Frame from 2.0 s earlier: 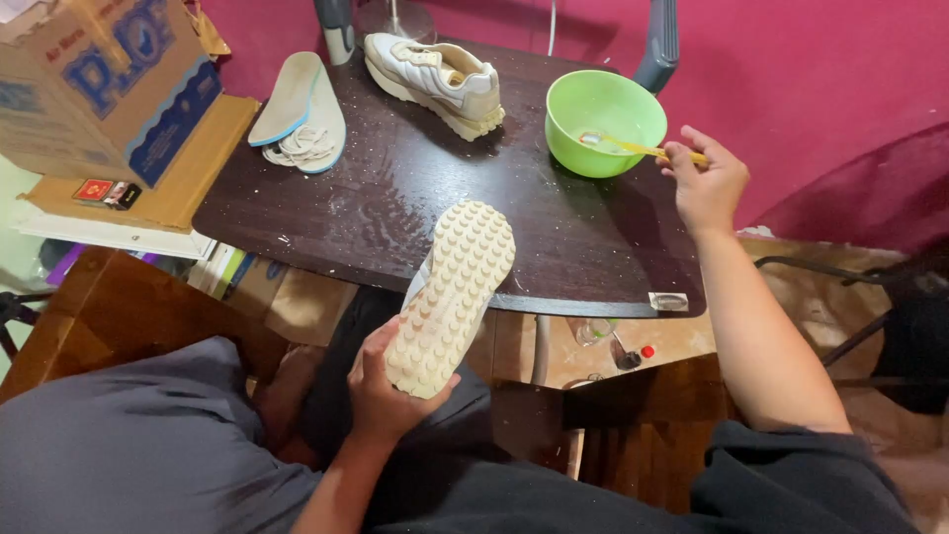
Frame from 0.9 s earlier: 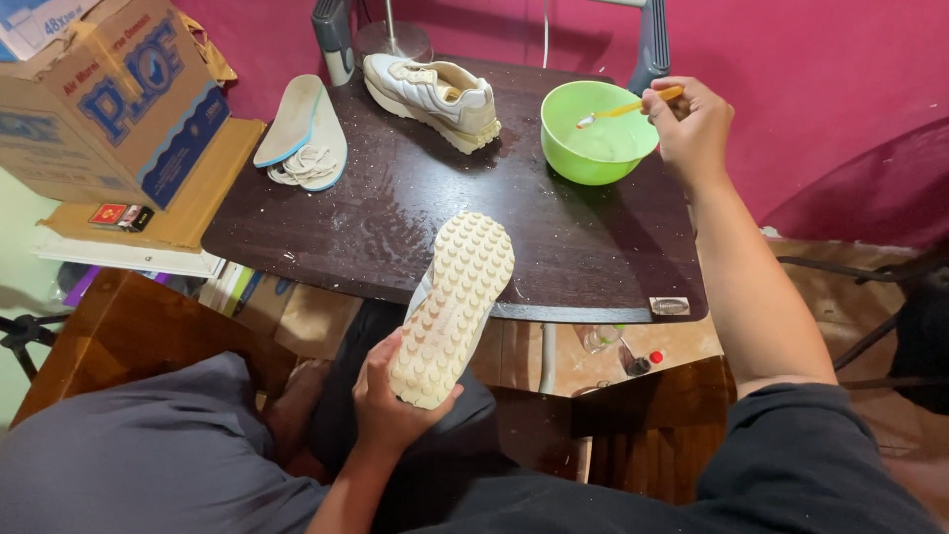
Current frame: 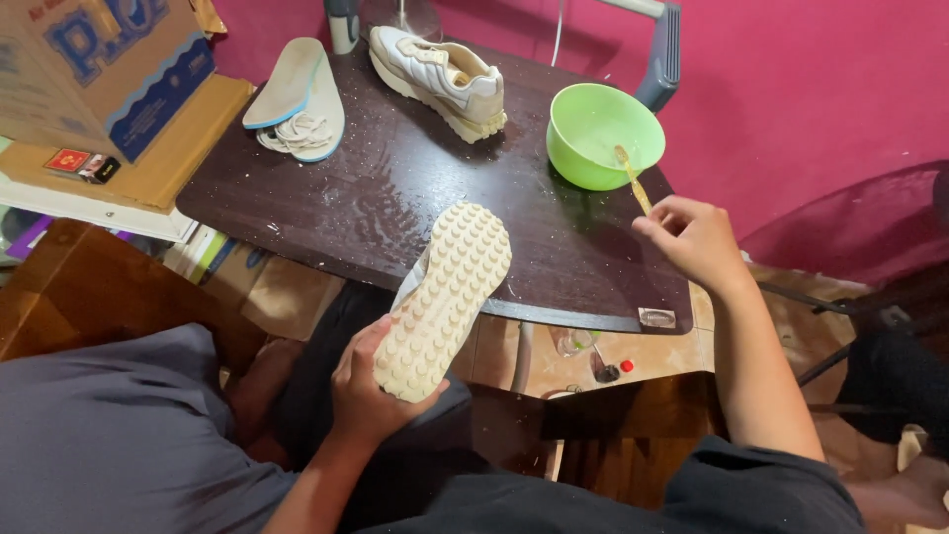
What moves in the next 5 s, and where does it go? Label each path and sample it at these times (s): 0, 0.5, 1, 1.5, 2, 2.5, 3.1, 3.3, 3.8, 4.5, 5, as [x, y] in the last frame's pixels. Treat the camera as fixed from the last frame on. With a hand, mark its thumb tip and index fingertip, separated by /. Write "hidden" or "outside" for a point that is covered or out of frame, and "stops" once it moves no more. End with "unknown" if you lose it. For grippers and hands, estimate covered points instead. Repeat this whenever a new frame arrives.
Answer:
yellow toothbrush: [638, 187] [640, 193] [640, 190] [663, 154] [677, 138] [519, 269] [503, 263] [513, 243] [511, 243] [506, 244] [496, 214]
left hand: [443, 376]/[389, 322] [440, 375]/[385, 322] [444, 377]/[387, 324] [445, 379]/[386, 326] [445, 378]/[387, 321] [448, 384]/[386, 327] [445, 385]/[380, 327] [446, 383]/[380, 323] [445, 382]/[381, 324] [463, 397]/[421, 344] [462, 399]/[425, 349]
right hand: [638, 224]/[649, 224] [654, 241]/[650, 224] [657, 218]/[652, 197] [682, 185]/[673, 162] [689, 180]/[685, 151] [560, 298]/[553, 287] [547, 293]/[512, 264] [549, 275]/[526, 262] [551, 274]/[519, 244] [538, 280]/[512, 250] [525, 233]/[503, 218]

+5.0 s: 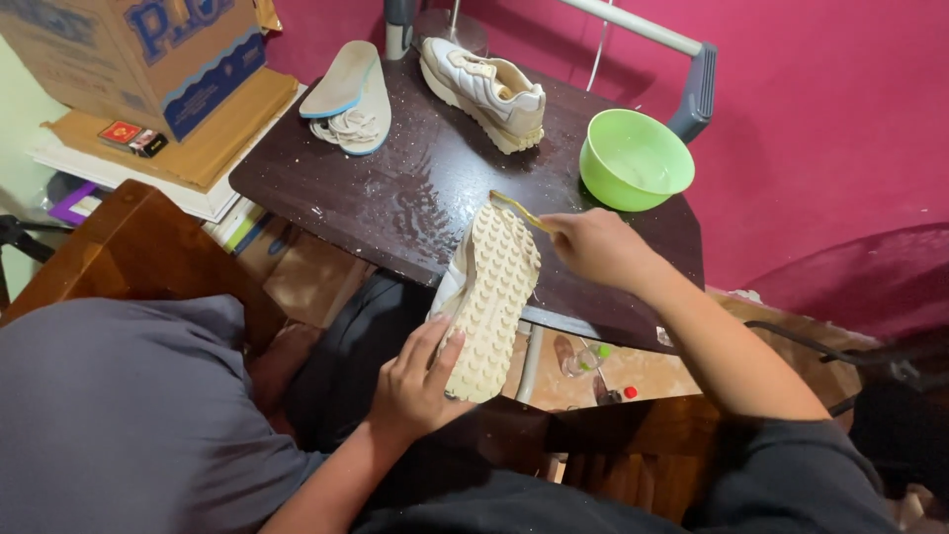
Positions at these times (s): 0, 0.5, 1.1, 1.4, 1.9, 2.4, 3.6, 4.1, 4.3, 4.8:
yellow toothbrush: [534, 220] [527, 244] [523, 240] [523, 233] [540, 238] [536, 232] [541, 253] [541, 254] [555, 244] [500, 240]
left hand: [488, 390]/[461, 336] [484, 391]/[460, 335] [483, 387]/[456, 331] [479, 386]/[452, 331] [468, 385]/[440, 328] [466, 378]/[437, 323] [477, 382]/[447, 328] [477, 380]/[453, 327] [479, 379]/[451, 329] [477, 368]/[437, 315]
right hand: [560, 239]/[540, 224] [559, 274]/[555, 279] [550, 271]/[538, 253] [550, 262]/[533, 237] [570, 261]/[553, 235] [560, 257]/[552, 237] [573, 284]/[560, 256] [577, 275]/[558, 259] [579, 260]/[590, 271] [531, 279]/[515, 246]

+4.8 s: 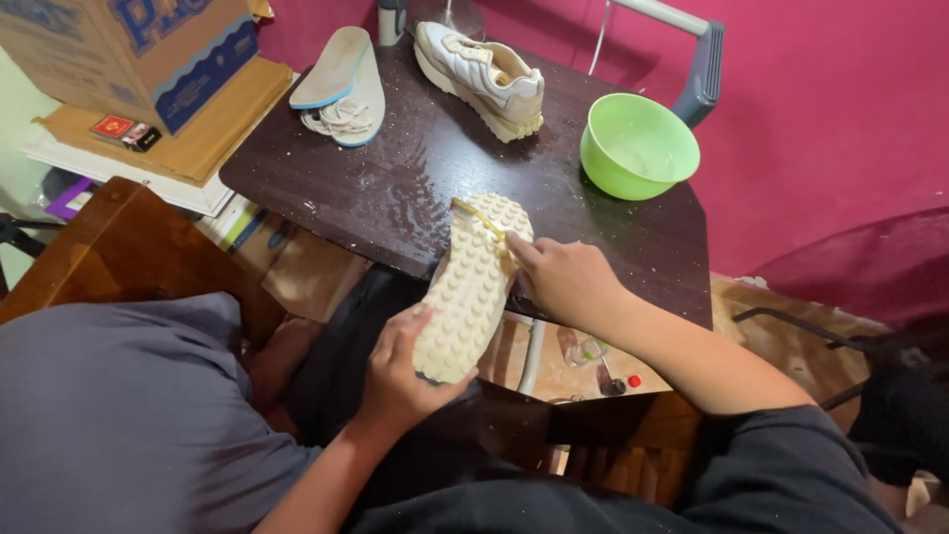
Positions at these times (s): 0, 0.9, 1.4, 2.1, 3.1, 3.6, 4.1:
yellow toothbrush: [497, 231] [506, 269] [519, 288] [531, 288] [536, 273] [550, 234] [511, 273]
right hand: [530, 271]/[512, 238] [553, 287]/[532, 269] [533, 299]/[537, 285] [544, 278]/[548, 272] [551, 258]/[557, 252] [569, 226]/[579, 220] [528, 260]/[522, 256]

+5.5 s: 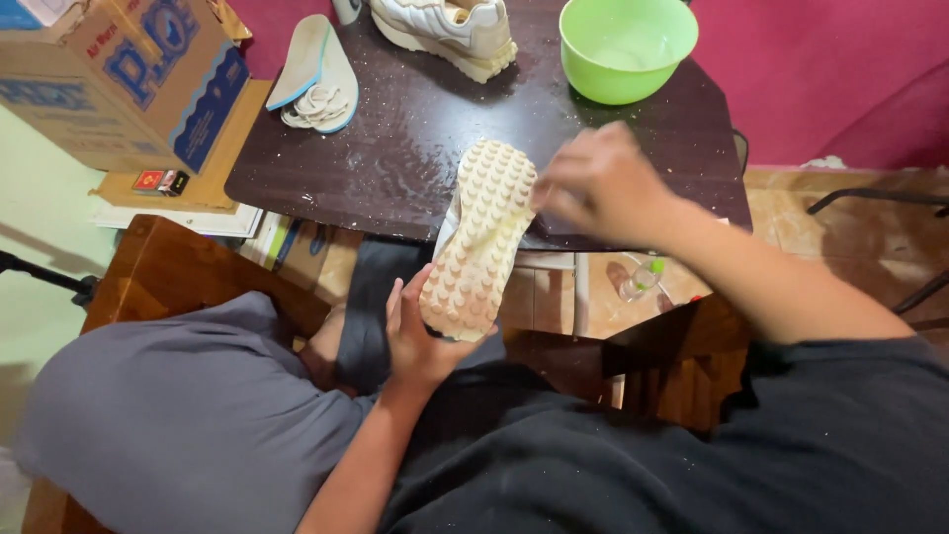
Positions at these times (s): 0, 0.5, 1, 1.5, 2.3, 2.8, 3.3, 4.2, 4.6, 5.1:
white sneaker with cream studded sole: [477, 240] [475, 239] [452, 231] [412, 214] [437, 211] [459, 230] [460, 231] [453, 229] [449, 224] [465, 221]
yellow toothbrush: [522, 217] [494, 247] [524, 158] [544, 133] [483, 241] [523, 161] [474, 260] [502, 192] [483, 222] [506, 150]
left hand: [494, 329]/[427, 275] [490, 329]/[425, 271] [450, 304]/[385, 262] [357, 287]/[393, 260] [411, 284]/[387, 274] [438, 308]/[405, 280] [446, 311]/[419, 274] [435, 300]/[419, 276] [428, 285]/[416, 261] [457, 288]/[430, 265]
right hand: [535, 200]/[545, 199] [507, 241]/[512, 237] [539, 151]/[546, 147] [568, 128]/[565, 126] [494, 230]/[491, 217] [549, 150]/[549, 154] [498, 245]/[497, 248] [519, 183]/[524, 189] [514, 208]/[507, 214] [545, 150]/[540, 148]

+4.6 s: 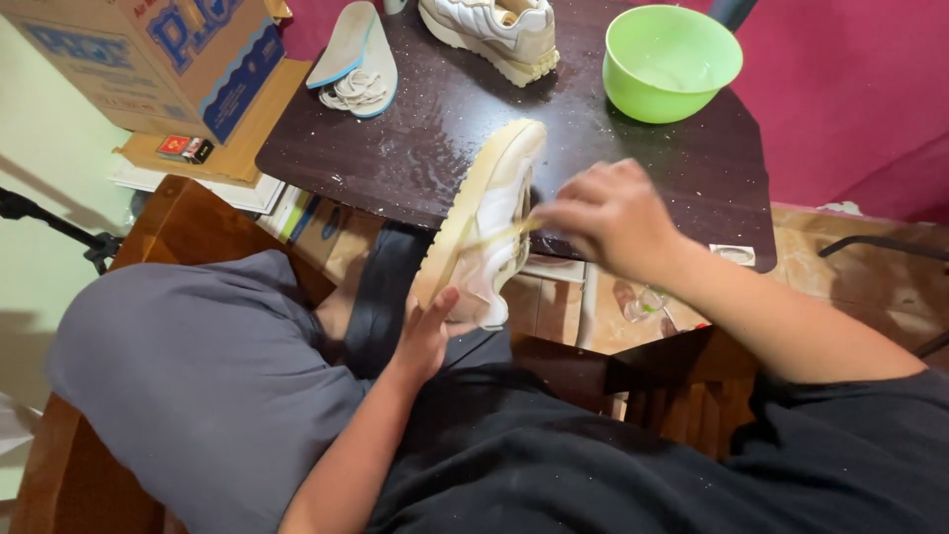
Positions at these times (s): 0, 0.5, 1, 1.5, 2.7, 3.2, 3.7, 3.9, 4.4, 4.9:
white sneaker with cream studded sole: [482, 225] [499, 224] [501, 234] [502, 235] [499, 240] [499, 240] [504, 243] [500, 241] [482, 237] [483, 241]
yellow toothbrush: [519, 227] [550, 159] [507, 284] [545, 191] [561, 168] [522, 258] [522, 252] [550, 219] [543, 211] [516, 248]
left hand: [456, 283]/[443, 259] [486, 289]/[456, 264] [499, 318]/[449, 272] [492, 314]/[450, 272] [487, 311]/[448, 276] [485, 318]/[447, 276] [488, 324]/[447, 275] [481, 316]/[445, 275] [446, 300]/[440, 274] [452, 296]/[463, 277]
right hand: [552, 216]/[544, 221] [588, 163]/[584, 160] [533, 262]/[528, 268] [588, 181]/[583, 179] [600, 162]/[595, 160] [555, 238]/[541, 244] [556, 238]/[543, 237] [592, 205]/[593, 204] [587, 198]/[574, 198] [544, 234]/[538, 234]

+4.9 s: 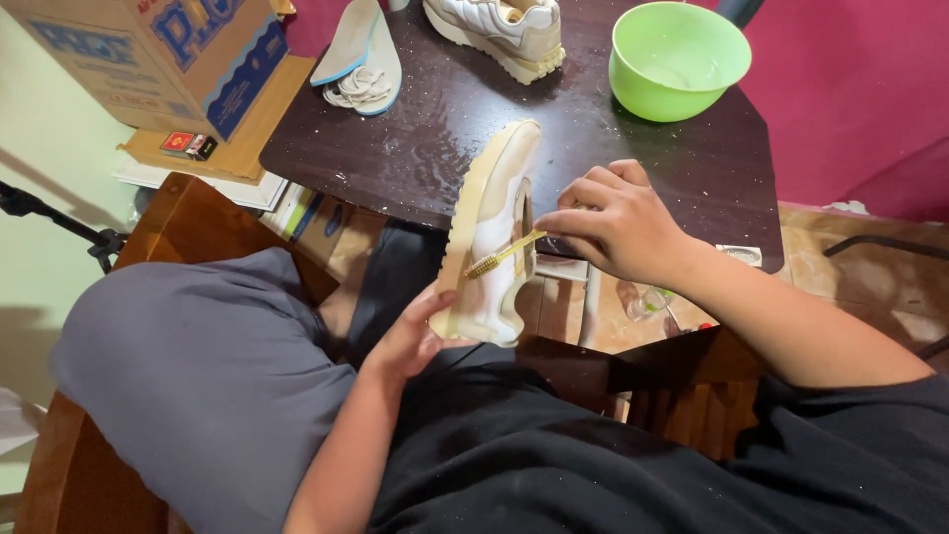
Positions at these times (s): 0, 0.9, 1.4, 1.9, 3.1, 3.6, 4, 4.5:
white sneaker with cream studded sole: [488, 234] [498, 253] [490, 273] stops
yellow toothbrush: [522, 242] [606, 133] [593, 168] [582, 192] [572, 188] [603, 144] [603, 142] [580, 175]
left hand: [456, 289]/[467, 270] [483, 301]/[463, 290] [474, 321]/[451, 304] [475, 323]/[448, 304] [474, 313]/[454, 303] [463, 299]/[455, 300] stops
right hand: [551, 228]/[545, 227] [648, 128]/[633, 130] [638, 161]/[625, 157] [607, 189]/[601, 199] [605, 170]/[602, 168] [636, 132]/[637, 134] [631, 135]/[634, 130] [608, 168]/[606, 161]

